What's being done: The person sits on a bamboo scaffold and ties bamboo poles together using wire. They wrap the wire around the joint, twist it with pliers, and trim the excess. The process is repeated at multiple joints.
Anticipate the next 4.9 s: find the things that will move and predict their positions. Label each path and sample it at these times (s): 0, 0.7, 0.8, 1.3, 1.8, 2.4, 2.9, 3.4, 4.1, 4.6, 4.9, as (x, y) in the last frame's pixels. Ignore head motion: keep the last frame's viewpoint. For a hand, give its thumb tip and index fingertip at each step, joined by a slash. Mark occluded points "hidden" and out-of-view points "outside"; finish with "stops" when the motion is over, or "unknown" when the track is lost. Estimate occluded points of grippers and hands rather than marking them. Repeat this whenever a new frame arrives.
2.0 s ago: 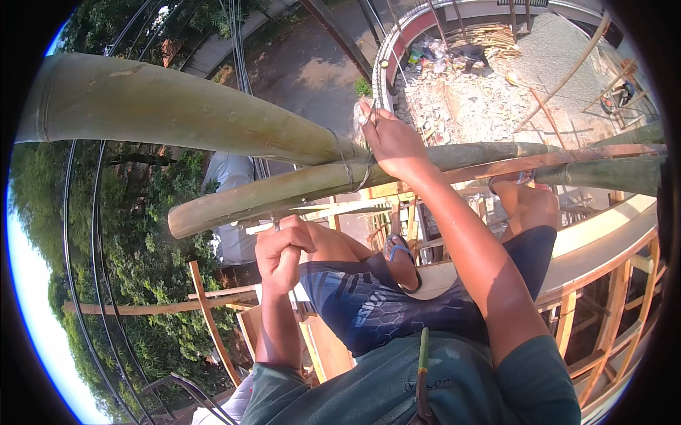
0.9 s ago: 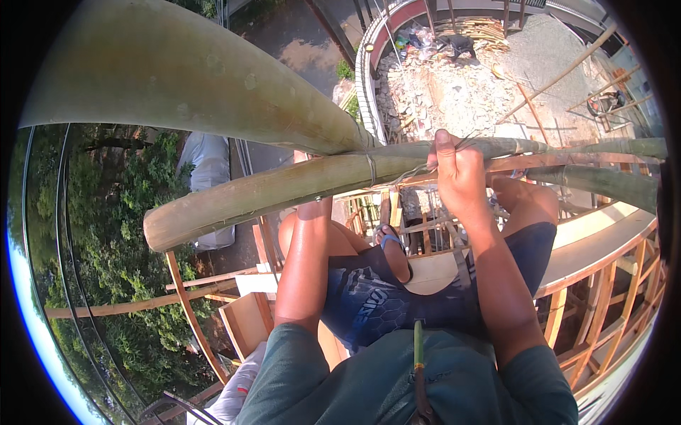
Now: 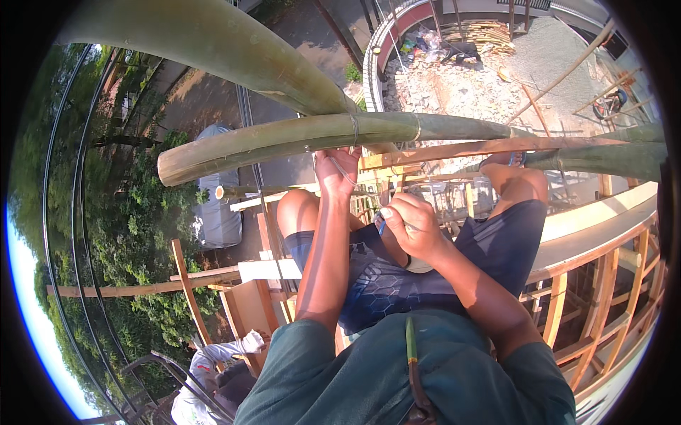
metal tie wire: (346, 175) (339, 191) (338, 192) (362, 114) (336, 45) (349, 93) (290, 144) (332, 146) (313, 150) (322, 144) (320, 137)
left hand: (317, 137)/(330, 124) (314, 136)/(322, 138) (313, 136)/(322, 139) (272, 97)/(277, 105) (212, 78)/(221, 69) (194, 142)/(205, 112) (323, 211)/(331, 189) (381, 221)/(383, 212) (351, 146)/(373, 143) (353, 129)/(374, 144) (371, 136)/(377, 150)
right hand: (384, 208)/(390, 214) (367, 213)/(368, 203) (385, 177)/(385, 167) (368, 125)/(369, 117) (399, 71)/(395, 68) (363, 114)/(354, 98) (404, 137)/(390, 121) (369, 165)/(360, 177) (370, 183)/(371, 189) (405, 187)/(395, 178) (412, 215)/(400, 202)

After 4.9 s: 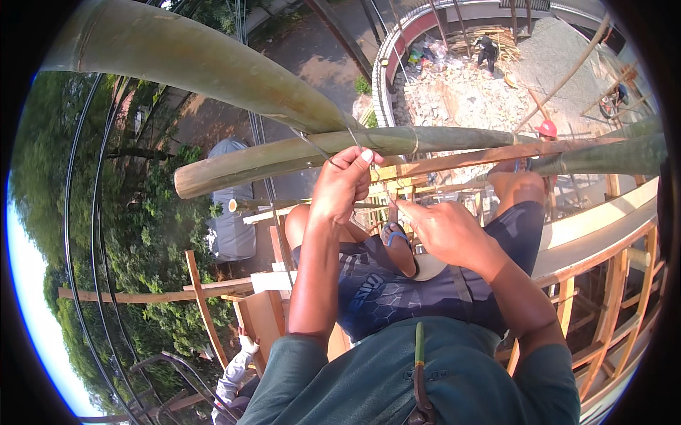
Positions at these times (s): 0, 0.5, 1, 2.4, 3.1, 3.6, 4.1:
metal tie wire: (321, 153) (322, 155) (323, 158) (325, 161) (315, 152) (315, 147) (340, 160)
left hand: (368, 150)/(374, 164) (369, 155)/(375, 166) (356, 149)/(361, 163) (371, 174)/(364, 172) (322, 166)/(343, 178) (319, 158)/(338, 174) (352, 169)/(365, 177)
right hand: (411, 225)/(400, 213) (385, 173)/(380, 187) (383, 173)/(377, 194) (384, 179)/(361, 212) (384, 183)/(376, 192) (365, 206)/(366, 204) (371, 238)/(378, 229)

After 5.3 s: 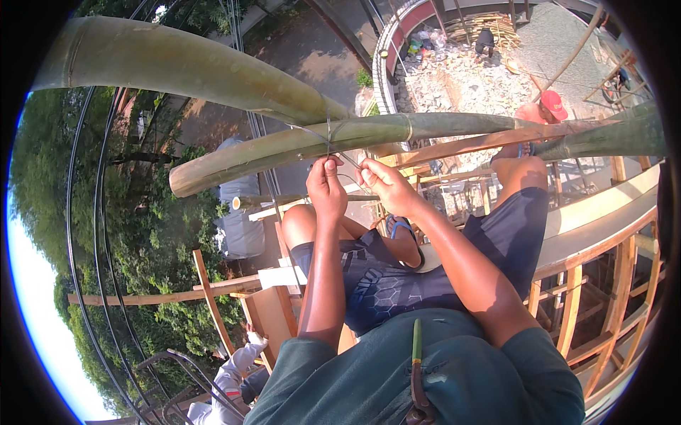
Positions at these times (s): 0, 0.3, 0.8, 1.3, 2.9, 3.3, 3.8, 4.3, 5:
metal tie wire: (329, 143) (330, 145) (330, 152) (329, 167) (314, 178) (325, 171) (326, 169) (332, 167) (335, 164)
left hand: (330, 159)/(338, 163) (326, 159)/(327, 149) (310, 157)/(304, 145) (289, 125)/(306, 107) (332, 107)/(346, 115) (362, 118)/(374, 131) (317, 132)/(353, 120) (334, 109)/(361, 128) (303, 116)/(358, 119)
right hand: (363, 171)/(355, 175) (360, 166)/(356, 171) (356, 174)/(358, 169) (355, 167)/(352, 159) (353, 183)/(350, 171) (368, 179)/(369, 171) (368, 184)/(368, 168) (379, 182)/(375, 166) (374, 178)/(372, 168)

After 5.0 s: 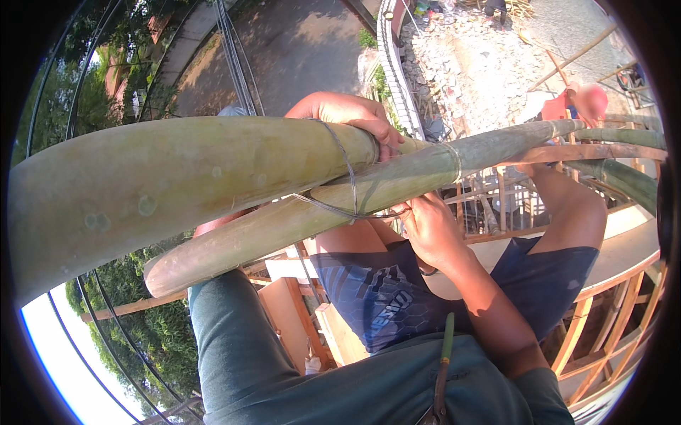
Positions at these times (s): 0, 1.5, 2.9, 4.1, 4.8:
metal tie wire: (354, 202) (345, 158) (350, 151) (333, 137) (349, 138)
left hand: (309, 145)/(388, 149) (384, 153)/(388, 163) (380, 173)/(373, 169) (375, 158)/(369, 160) (377, 157)/(373, 161)
right hand: (400, 210)/(397, 195) (408, 200)/(409, 191) (368, 155)/(355, 155) (372, 153)/(363, 147) (390, 180)/(378, 161)

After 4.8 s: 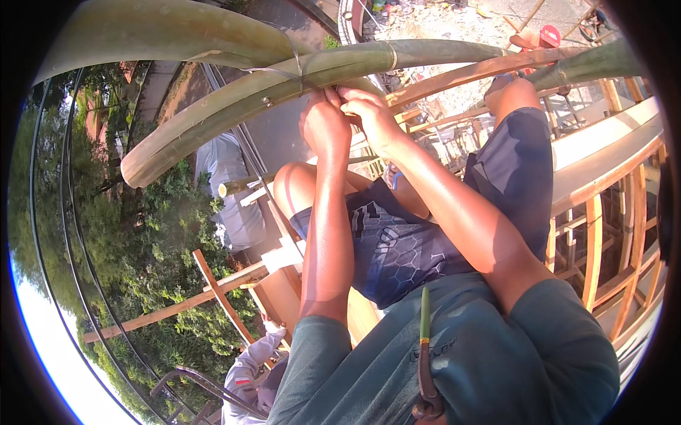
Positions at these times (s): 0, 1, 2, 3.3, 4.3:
metal tie wire: (301, 78) (291, 88) (293, 87) (346, 68) (322, 84)
left hand: (328, 87)/(328, 96) (324, 93)/(322, 91) (322, 92)/(333, 89) (344, 92)/(348, 103) (332, 120)/(344, 135)
right hand: (344, 104)/(331, 94) (334, 87)/(331, 84) (312, 109)/(316, 126) (359, 83)/(360, 88) (386, 192)/(385, 199)

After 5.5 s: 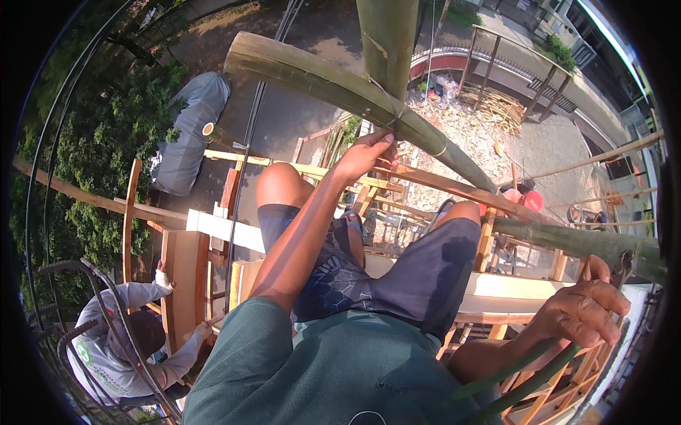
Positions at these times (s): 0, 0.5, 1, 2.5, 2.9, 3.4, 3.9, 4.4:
metal tie wire: (396, 119) (408, 120) (412, 119) (412, 118) (405, 120) (412, 124) (410, 130) (423, 137)
green-handled pliers: (569, 345) (409, 292) (418, 171) (406, 183) (396, 202) (400, 189) (396, 196) (396, 173)
left hand: (386, 134)/(398, 140) (399, 143)/(399, 144) (389, 139)/(396, 141) (420, 152)/(417, 167) (406, 150)/(411, 169) (416, 155)/(405, 174) (413, 163)/(409, 177) (409, 162)/(404, 170)
right hand: (605, 281)/(614, 267) (410, 311)/(408, 296) (410, 207)/(417, 169) (389, 209)/(403, 208) (381, 224)/(386, 219) (375, 218)/(400, 201) (381, 228)/(379, 221) (366, 196)/(384, 185)

